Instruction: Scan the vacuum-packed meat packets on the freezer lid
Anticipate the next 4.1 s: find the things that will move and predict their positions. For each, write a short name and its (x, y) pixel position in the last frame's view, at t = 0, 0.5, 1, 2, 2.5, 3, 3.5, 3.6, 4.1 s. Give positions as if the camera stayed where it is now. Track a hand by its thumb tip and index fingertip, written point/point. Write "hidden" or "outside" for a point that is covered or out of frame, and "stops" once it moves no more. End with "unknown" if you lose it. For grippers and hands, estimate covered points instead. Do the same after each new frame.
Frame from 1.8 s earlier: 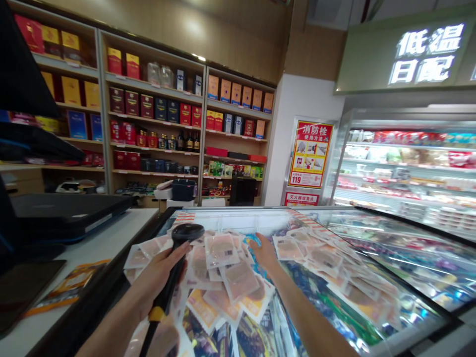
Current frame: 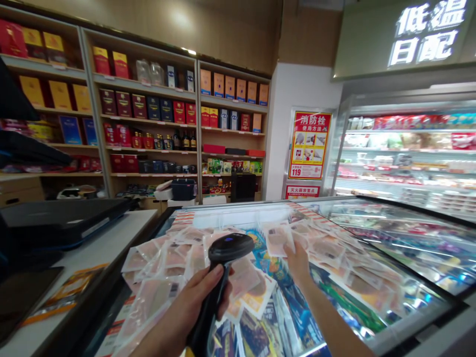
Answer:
black and yellow barcode scanner: (221, 271) (185, 258) (139, 275) (219, 260) (227, 261) (231, 263) (233, 268) (235, 269) (211, 258)
vacuum-packed meat packet: (280, 240) (262, 238) (216, 248) hidden hidden hidden hidden hidden hidden
vacuum-packed meat packet: hidden (294, 239) (294, 239) (294, 239) (294, 239) (291, 239) (288, 239) (287, 239) (280, 241)
left hand: (224, 266)/(233, 273) (193, 247)/(195, 258) (155, 260)/(155, 272) (228, 250)/(228, 262) (235, 255)/(236, 267) (239, 258)/(239, 272) (241, 261)/(247, 270) (240, 262)/(246, 271) (219, 249)/(221, 263)
right hand: (286, 244)/(285, 242) (269, 241)/(268, 235) (229, 244)/(230, 232) (295, 244)/(302, 235) unknown

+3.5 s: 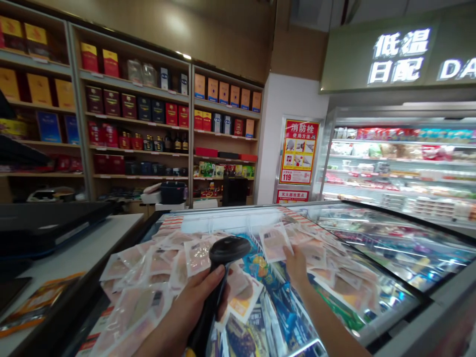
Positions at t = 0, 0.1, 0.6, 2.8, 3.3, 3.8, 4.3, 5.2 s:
black and yellow barcode scanner: (219, 273) (221, 273) (198, 262) (223, 278) (223, 280) (232, 288) (208, 272) (193, 264)
vacuum-packed meat packet: (275, 243) (275, 243) (268, 245) (199, 257) (199, 257) (199, 257) (199, 257) hidden
vacuum-packed meat packet: hidden hidden hidden (299, 246) (283, 240) (281, 240) (279, 240) (243, 251)
left hand: (227, 265)/(233, 274) (226, 265)/(232, 275) (206, 253)/(208, 268) (230, 270)/(233, 284) (230, 272)/(233, 287) (236, 280)/(243, 294) (216, 264)/(217, 281) (201, 253)/(200, 267)
right hand: (285, 246)/(283, 245) (285, 247)/(283, 245) (278, 247)/(276, 246) (307, 252)/(306, 248) (287, 252)/(288, 248) (286, 253)/(286, 246) (284, 252)/(284, 245) (256, 260)/(250, 254)

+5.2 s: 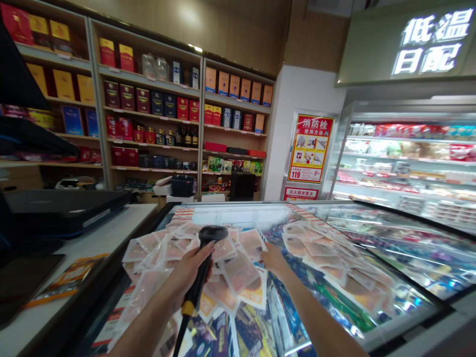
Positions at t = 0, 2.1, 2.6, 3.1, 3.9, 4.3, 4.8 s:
black and yellow barcode scanner: (207, 253) hidden hidden (245, 248) (229, 210) (245, 255) (250, 255)
vacuum-packed meat packet: hidden hidden hidden hidden (310, 234) (278, 236) (283, 234)

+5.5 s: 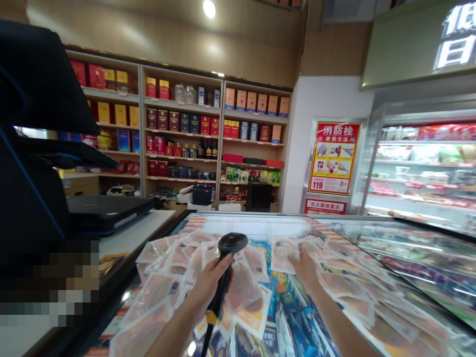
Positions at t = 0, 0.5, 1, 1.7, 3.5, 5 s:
black and yellow barcode scanner: (226, 261) (219, 256) (223, 258) (231, 264) (222, 260) (246, 277)
vacuum-packed meat packet: (285, 255) (254, 255) (246, 255) hidden hidden hidden
vacuum-packed meat packet: hidden (304, 247) (304, 247) (307, 251) (259, 258) hidden
left hand: (232, 254)/(233, 266) (226, 251)/(227, 263) (230, 251)/(229, 263) (238, 257)/(237, 275) (229, 253)/(228, 267) (254, 268)/(254, 289)
right hand: (292, 256)/(291, 246) (260, 248)/(261, 243) (252, 253)/(250, 248) (300, 262)/(311, 255) (266, 257)/(267, 245) unknown

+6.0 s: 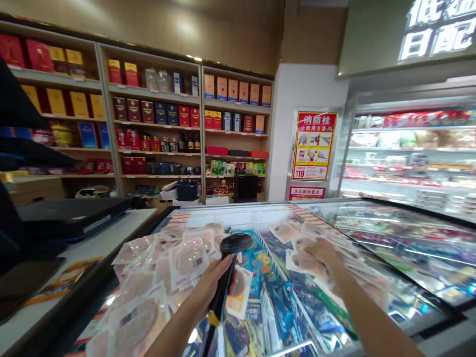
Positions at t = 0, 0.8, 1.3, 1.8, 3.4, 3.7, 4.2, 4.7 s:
black and yellow barcode scanner: (228, 261) (232, 263) (215, 257) (197, 275) (234, 274) (243, 278) (230, 271) (200, 274)
vacuum-packed meat packet: (306, 253) (277, 232) (268, 243) (242, 261) hidden hidden hidden hidden
vacuum-packed meat packet: hidden hidden (309, 264) (309, 264) hidden (291, 243) (288, 244) (239, 256)
left hand: (234, 256)/(240, 267) (239, 260)/(238, 283) (222, 251)/(222, 261) (207, 268)/(207, 279) (240, 264)/(243, 278) (248, 267)/(251, 281) (234, 260)/(237, 276) (207, 264)/(210, 277)
right hand: (308, 242)/(312, 244) (282, 240)/(281, 236) (269, 245)/(267, 240) (247, 251)/(251, 245) unknown

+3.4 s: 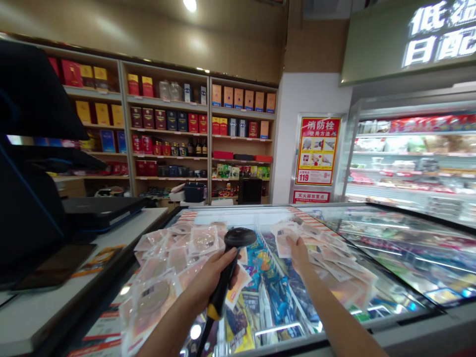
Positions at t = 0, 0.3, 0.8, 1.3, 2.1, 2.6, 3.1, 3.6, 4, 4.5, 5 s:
black and yellow barcode scanner: (232, 256) (239, 260) (229, 254) (206, 256) (214, 254) (228, 249) (234, 253) (238, 255) (237, 248) (224, 246) (220, 249)
vacuum-packed meat packet: hidden (284, 239) (282, 240) (239, 248) hidden hidden hidden hidden hidden hidden hidden
vacuum-packed meat packet: (283, 231) (283, 231) (283, 231) (283, 231) (283, 231) (284, 231) (282, 234) (281, 236) (280, 236) (248, 244) (235, 248)
left hand: (236, 248)/(239, 260) (243, 251)/(245, 263) (232, 246)/(235, 259) (211, 248)/(213, 259) (219, 246)/(222, 257) (232, 243)/(234, 254) (239, 244)/(241, 258) (244, 246)/(245, 258) (243, 240)/(244, 250) (230, 236)/(232, 247) (225, 241)/(228, 251)

